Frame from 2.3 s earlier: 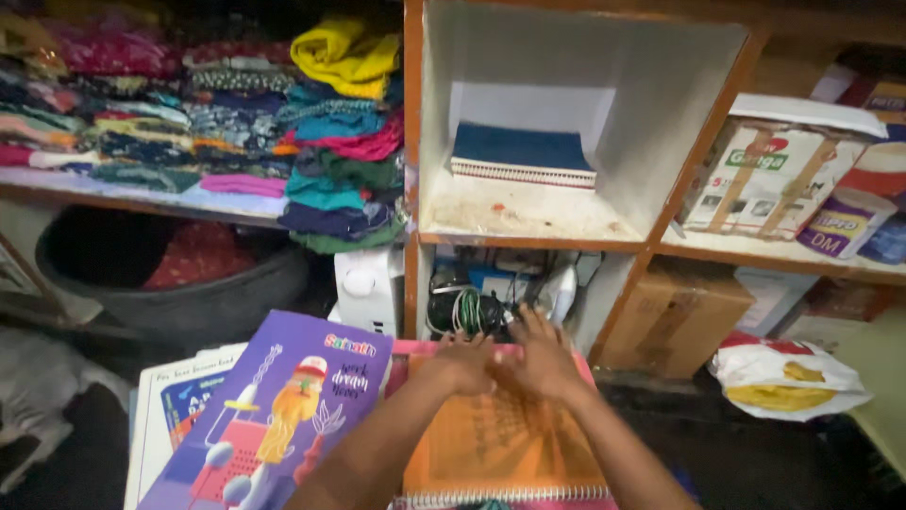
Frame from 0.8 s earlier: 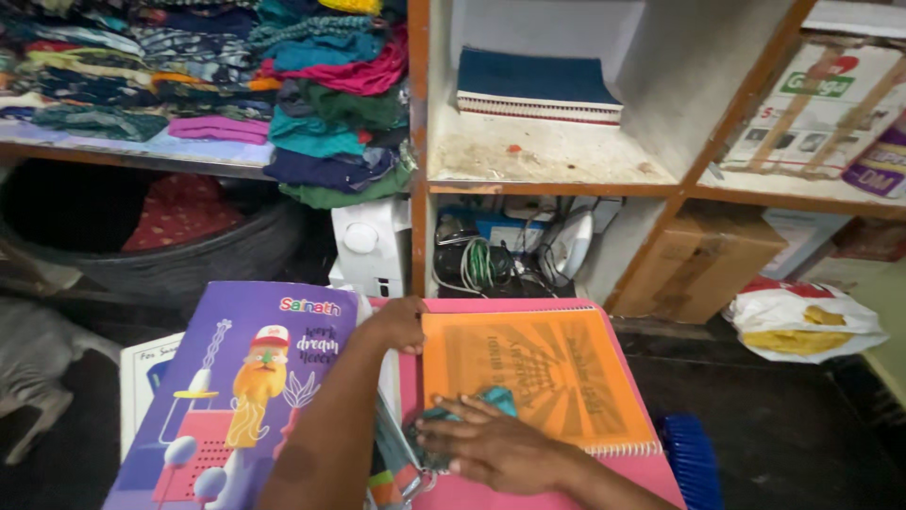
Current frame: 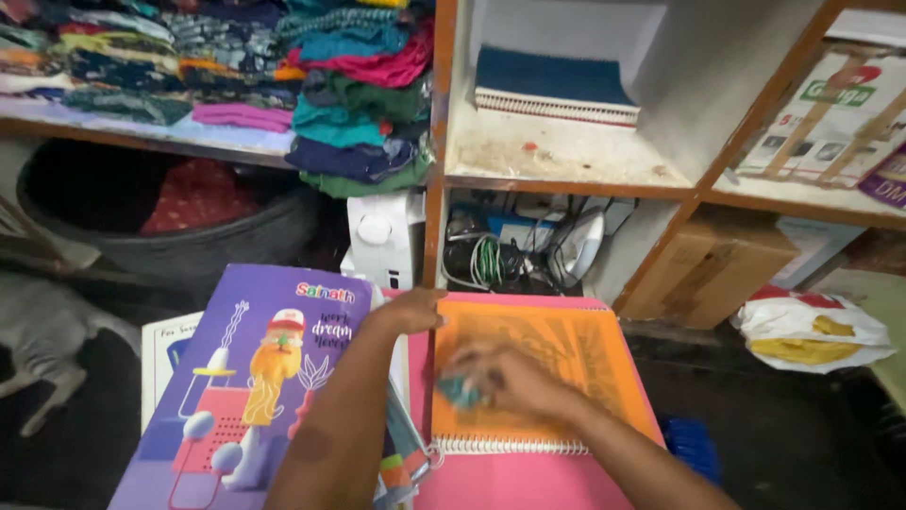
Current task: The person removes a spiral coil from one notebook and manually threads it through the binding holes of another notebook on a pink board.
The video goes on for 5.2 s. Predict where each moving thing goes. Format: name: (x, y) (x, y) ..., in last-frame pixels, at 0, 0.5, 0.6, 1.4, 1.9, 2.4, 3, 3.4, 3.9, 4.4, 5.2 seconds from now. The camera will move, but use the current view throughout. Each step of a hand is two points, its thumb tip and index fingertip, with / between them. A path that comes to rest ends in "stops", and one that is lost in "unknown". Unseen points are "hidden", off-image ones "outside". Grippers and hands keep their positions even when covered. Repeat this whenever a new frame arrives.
teal patterned cloth: (462, 388) (532, 430) (596, 435) (465, 433) (459, 303) (476, 305) (494, 308) (553, 328) (630, 354) (698, 470) (552, 405)
left hand: (446, 317)/(443, 283) (441, 373)/(448, 296) (441, 373)/(447, 297) (439, 338)/(443, 306) (445, 318)/(441, 293) (425, 300)/(404, 258) (452, 356)/(445, 306) (459, 355)/(447, 303) (459, 386)/(476, 314) (459, 387)/(478, 314) (442, 372)/(456, 300)
right hand: (480, 397)/(457, 391) (551, 442)/(520, 438) (606, 452)/(578, 439) (495, 441)/(467, 425) (475, 307)/(455, 296) (432, 344)/(427, 340) (507, 317)/(488, 304) (639, 319)/(626, 301) (624, 344)/(628, 329) (691, 452)/(675, 435) (557, 438)/(539, 394)

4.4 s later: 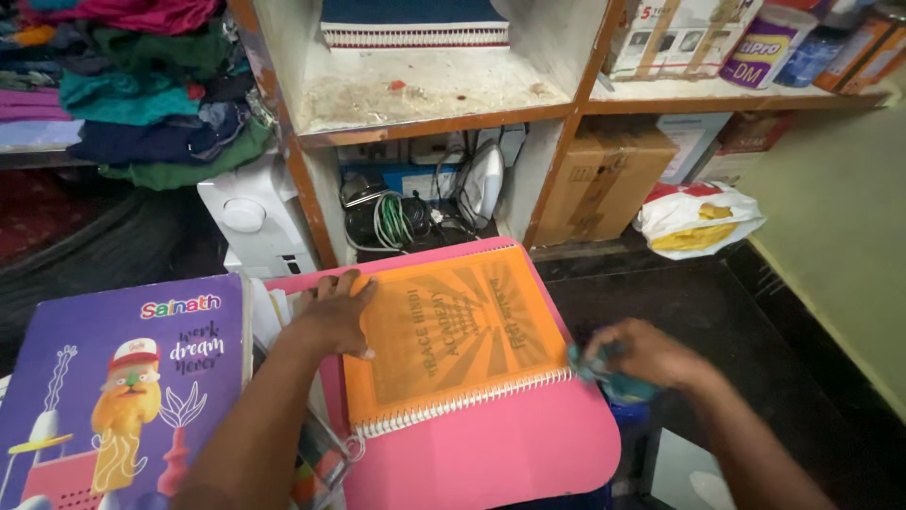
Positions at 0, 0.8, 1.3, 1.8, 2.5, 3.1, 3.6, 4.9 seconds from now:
teal patterned cloth: (609, 375) (460, 352) (357, 362) (360, 400) (342, 284) (523, 256) (356, 356) (428, 363)
left hand: (366, 361)/(374, 279) (341, 351)/(344, 270) (335, 304)/(342, 275) (326, 291)/(340, 272) (344, 331)/(321, 248) (338, 340)/(340, 264) (338, 345)/(342, 271) (399, 357)/(405, 288)
right hand: (598, 363)/(582, 351) (468, 388)/(445, 349) (359, 369)/(331, 346) (391, 403)/(359, 387) (370, 298)/(341, 278) (529, 265)/(525, 235) (362, 386)/(354, 354) (460, 379)/(431, 359)

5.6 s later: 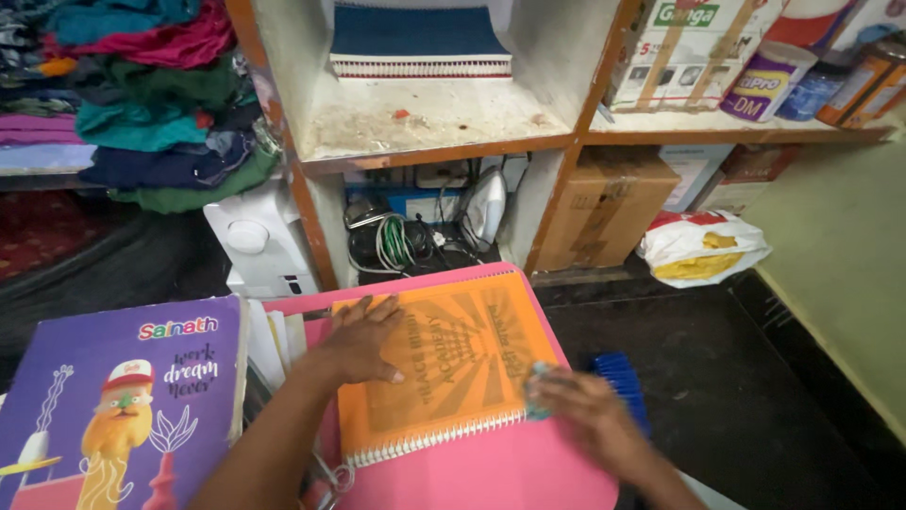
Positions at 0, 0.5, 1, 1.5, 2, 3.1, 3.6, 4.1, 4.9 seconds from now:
orange-yellow spiral notebook: (442, 366) (442, 364) (432, 351) (444, 301) (461, 323) (454, 358) stops
teal patterned cloth: (542, 392) (603, 434) (591, 422) (501, 393) (569, 369) (443, 411) (404, 419) (370, 286) (445, 282)
left hand: (394, 383)/(402, 315) (480, 452)/(486, 370) (463, 386)/(458, 369) (433, 302)/(422, 296) (387, 278)/(400, 271) (379, 359)/(368, 333) (370, 345)/(366, 322) (369, 344)/(363, 323) (375, 361)/(372, 302)
right hand: (560, 416)/(530, 397) (590, 395)/(589, 406) (596, 369)/(568, 360) (489, 348)/(476, 333) (530, 341)/(524, 340) (442, 449)/(423, 399) (438, 423)/(399, 423) (390, 296)/(359, 280) (450, 288)/(436, 265)

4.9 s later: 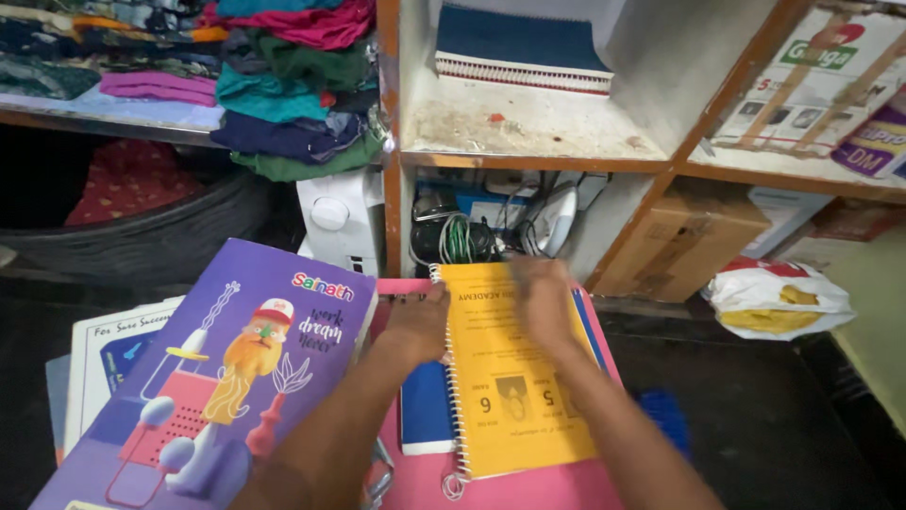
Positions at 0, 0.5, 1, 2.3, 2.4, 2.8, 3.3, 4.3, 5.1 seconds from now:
teal patterned cloth: (522, 284) (566, 290) (513, 330) (549, 384) (600, 377) (492, 430) (464, 453) (512, 436) (527, 254)
left hand: (441, 347)/(446, 291) (441, 362)/(445, 293) (443, 363)/(447, 294) (453, 390)/(454, 299) (451, 391)/(453, 300) (456, 388)/(459, 306) (468, 394)/(459, 306) (447, 396)/(456, 308) (454, 364)/(450, 300)
right hand: (525, 292)/(515, 266) (557, 297)/(553, 270) (520, 337)/(512, 309) (549, 387)/(544, 359) (594, 387)/(590, 354) (500, 452)/(489, 407) (504, 488)/(487, 458) (532, 466)/(511, 436) (525, 270)/(507, 248)

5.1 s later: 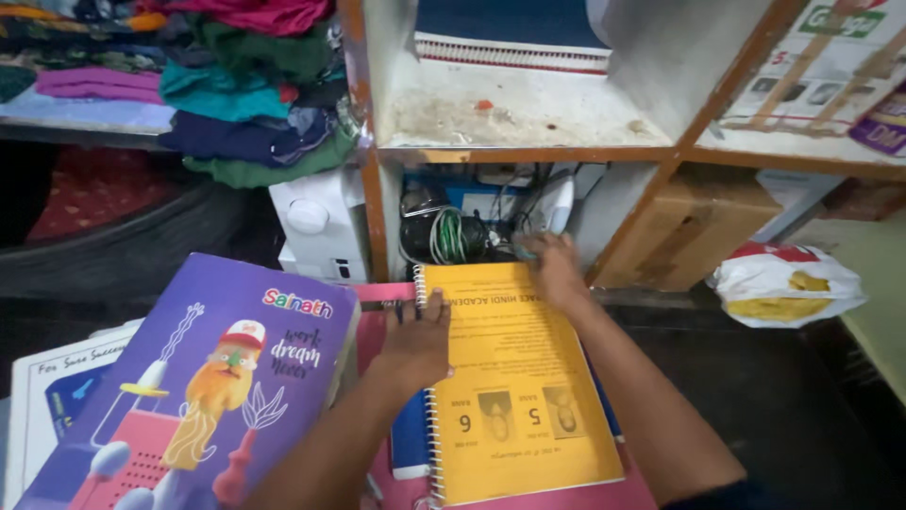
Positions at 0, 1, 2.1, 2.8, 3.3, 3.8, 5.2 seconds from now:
orange-yellow spiral notebook: (512, 377) (512, 377) (512, 377) (512, 377) (512, 377) (519, 382) (466, 341)
teal patterned cloth: (527, 248) (565, 260) (594, 323) outside outside outside outside
left hand: (450, 372)/(444, 301) (448, 359)/(443, 300) (461, 418)/(473, 308) (468, 420)/(477, 308) (456, 367)/(449, 302) (449, 335)/(441, 325) (574, 377)/(571, 340)
right hand: (524, 265)/(504, 241) (567, 278)/(550, 263) (590, 323)/(590, 309) outside/(628, 501) outside outside/(498, 475) (580, 372)/(599, 336)

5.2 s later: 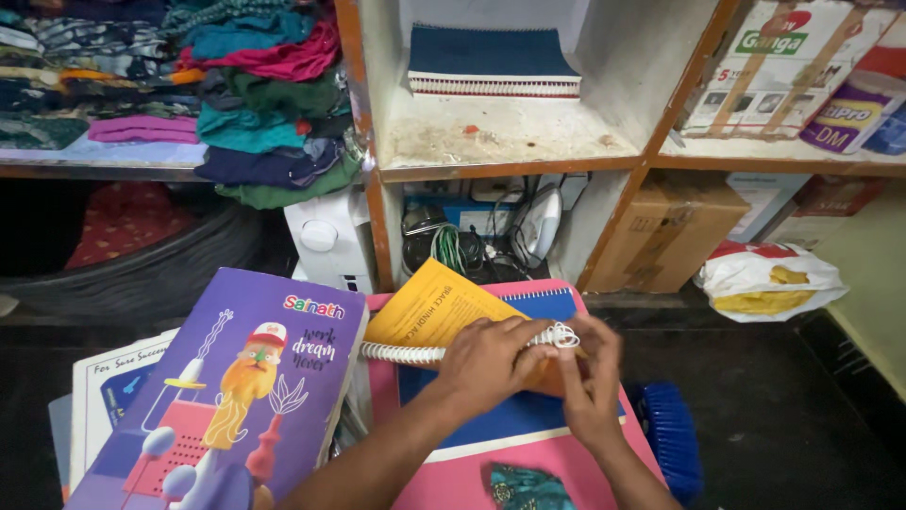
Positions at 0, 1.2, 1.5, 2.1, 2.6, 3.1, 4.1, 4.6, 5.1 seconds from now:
left hand: (551, 351)/(548, 322) (569, 390)/(564, 360) (569, 390)/(559, 363) (565, 388)/(556, 367) (574, 397)/(569, 366) (574, 394)/(570, 370) (573, 404)/(583, 379) stops
right hand: (559, 351)/(573, 320) (569, 331)/(573, 342) (586, 357)/(588, 364) (595, 390)/(572, 368) (585, 364)/(571, 353) (592, 377)/(589, 378) (591, 390)/(584, 385) (584, 406)/(590, 389) (593, 404)/(589, 408)

